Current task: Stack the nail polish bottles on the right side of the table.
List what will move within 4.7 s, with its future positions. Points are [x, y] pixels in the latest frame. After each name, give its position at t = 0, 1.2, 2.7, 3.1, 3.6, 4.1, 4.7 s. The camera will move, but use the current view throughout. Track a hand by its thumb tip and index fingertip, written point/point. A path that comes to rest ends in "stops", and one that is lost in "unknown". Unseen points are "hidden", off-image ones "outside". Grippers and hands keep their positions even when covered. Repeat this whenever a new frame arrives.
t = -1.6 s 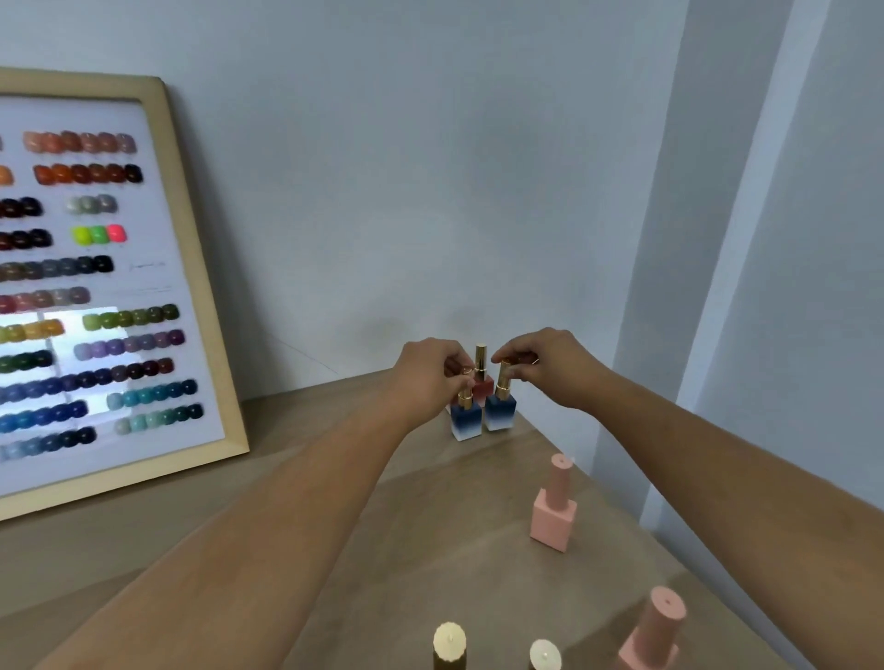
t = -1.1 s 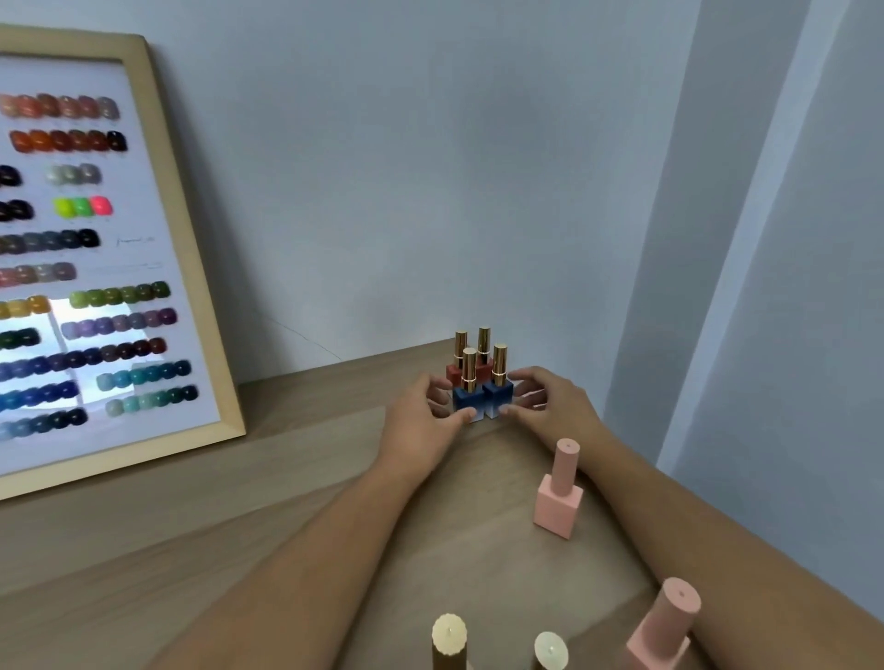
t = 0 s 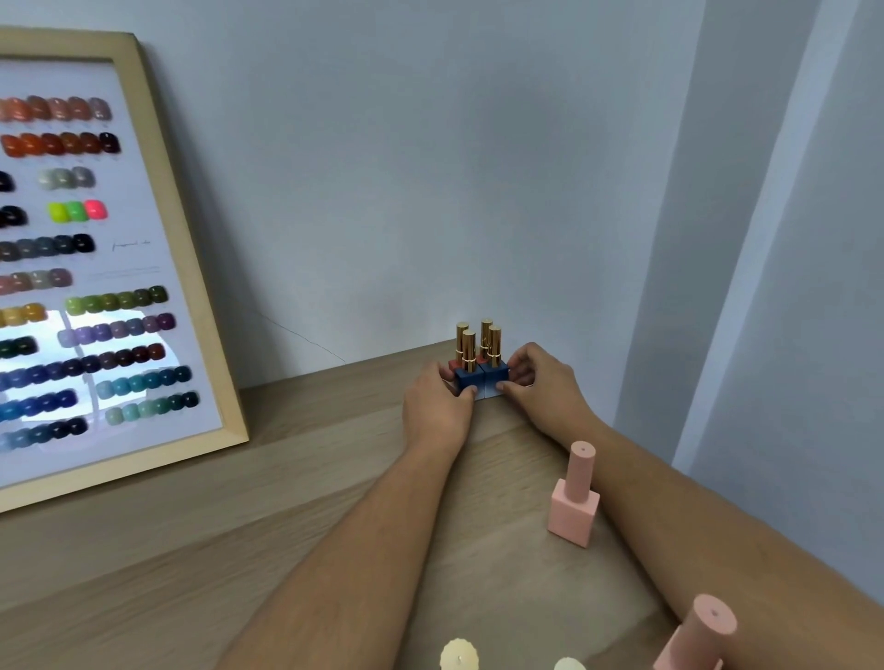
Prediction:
dark blue nail polish bottle: [468, 373] [463, 356] stops
pink nail polish bottle: [575, 501] [575, 501] [464, 400] [465, 396] [478, 384] [473, 380] [473, 376]
pink nail polish bottle: [695, 641] [695, 641] [508, 394] [506, 391] [506, 383] [499, 378] [498, 374]
left hand: [472, 383]/[457, 377] [583, 456]/[579, 415] [461, 368]/[465, 357] [463, 414]/[456, 391] [478, 396]/[463, 385] [471, 391]/[458, 384] [470, 388]/[458, 383]
right hand: [496, 382]/[506, 365] [661, 544]/[654, 530] [508, 362]/[503, 354] [508, 405]/[514, 378] [503, 393]/[513, 377] [503, 391]/[508, 370] [503, 385]/[504, 365]

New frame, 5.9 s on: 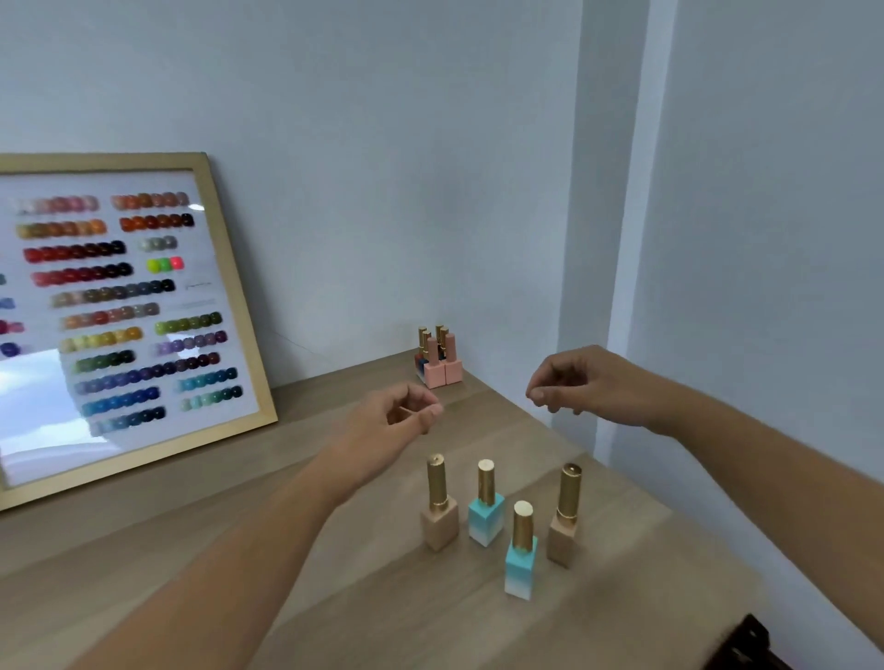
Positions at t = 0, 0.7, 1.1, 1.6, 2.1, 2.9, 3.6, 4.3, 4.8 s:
beige nail polish bottle: [439, 511] [433, 489] [436, 401] [448, 392] [446, 388] [438, 375] [439, 370] [438, 370] [436, 361]
beige nail polish bottle: [564, 525] [551, 503] [493, 390] [469, 378] [466, 379] [459, 369] [456, 365] [455, 364] [455, 357]
left hand: [441, 406]/[443, 408] [436, 453]/[437, 440] [436, 371]/[438, 363] [455, 355]/[453, 347] [459, 397]/[438, 383] [447, 383]/[427, 373] [447, 378]/[427, 370] [447, 376]/[427, 371] [442, 395]/[437, 392]
right hand: [528, 393]/[527, 399] [546, 467]/[536, 455] [493, 360]/[490, 353] [463, 348]/[460, 342] [472, 385]/[473, 370] [467, 378]/[464, 358] [462, 373]/[458, 358] [459, 373]/[462, 354] [511, 376]/[507, 373]

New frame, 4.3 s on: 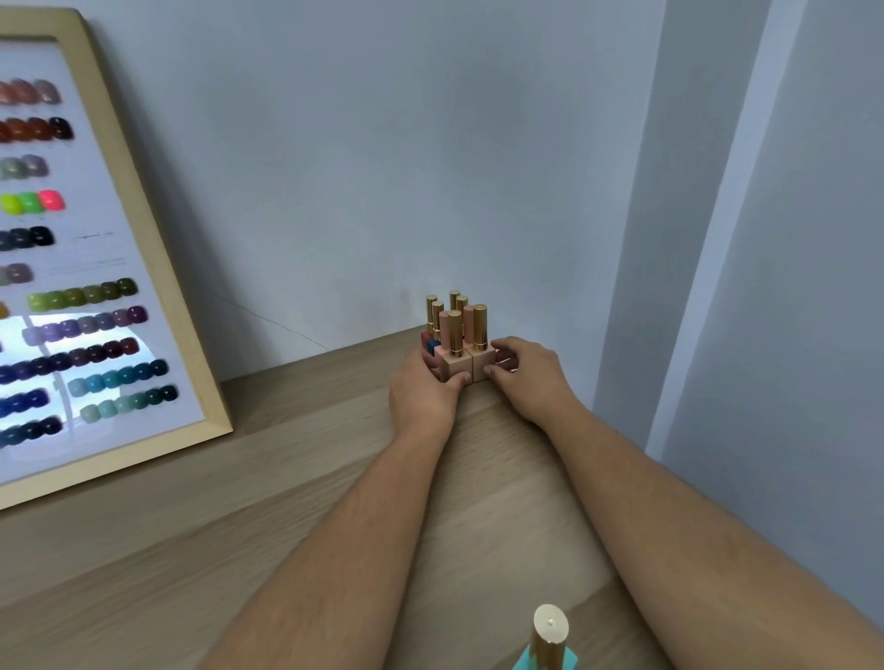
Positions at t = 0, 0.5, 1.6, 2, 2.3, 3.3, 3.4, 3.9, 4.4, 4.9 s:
turquoise nail polish bottle: [547, 642] [547, 642] [529, 623] [472, 496] [460, 417] [464, 374] [464, 374] [467, 370] [466, 371] [462, 390]
turquoise nail polish bottle: outside outside outside [585, 510] [532, 407] [495, 367] [494, 368] [494, 364] [492, 365] [485, 387]
left hand: [469, 371]/[442, 364] [462, 423]/[454, 418] [532, 646]/[531, 602] [473, 506]/[465, 470] [462, 422]/[454, 396] [466, 380]/[451, 370] [469, 379]/[450, 368] [473, 376]/[451, 362] [473, 377]/[451, 366] [284, 421]/[262, 417]
right hand: [487, 365]/[491, 338] [576, 394]/[570, 387] outside [588, 527]/[577, 488] [537, 414]/[535, 385] [506, 373]/[506, 341] [503, 371]/[506, 340] [496, 371]/[501, 347] [499, 372]/[503, 348] [348, 387]/[348, 378]

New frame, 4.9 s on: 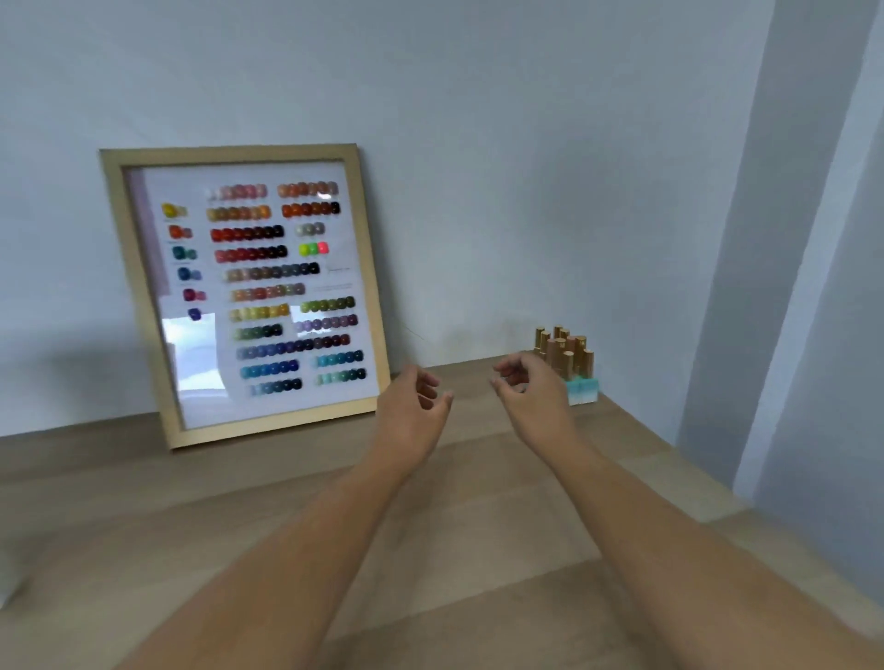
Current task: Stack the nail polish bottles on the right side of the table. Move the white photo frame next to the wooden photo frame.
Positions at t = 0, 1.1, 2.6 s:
left hand: [451, 391]/[438, 387] outside outside
right hand: [490, 376]/[492, 370] outside [91, 433]/[106, 411]

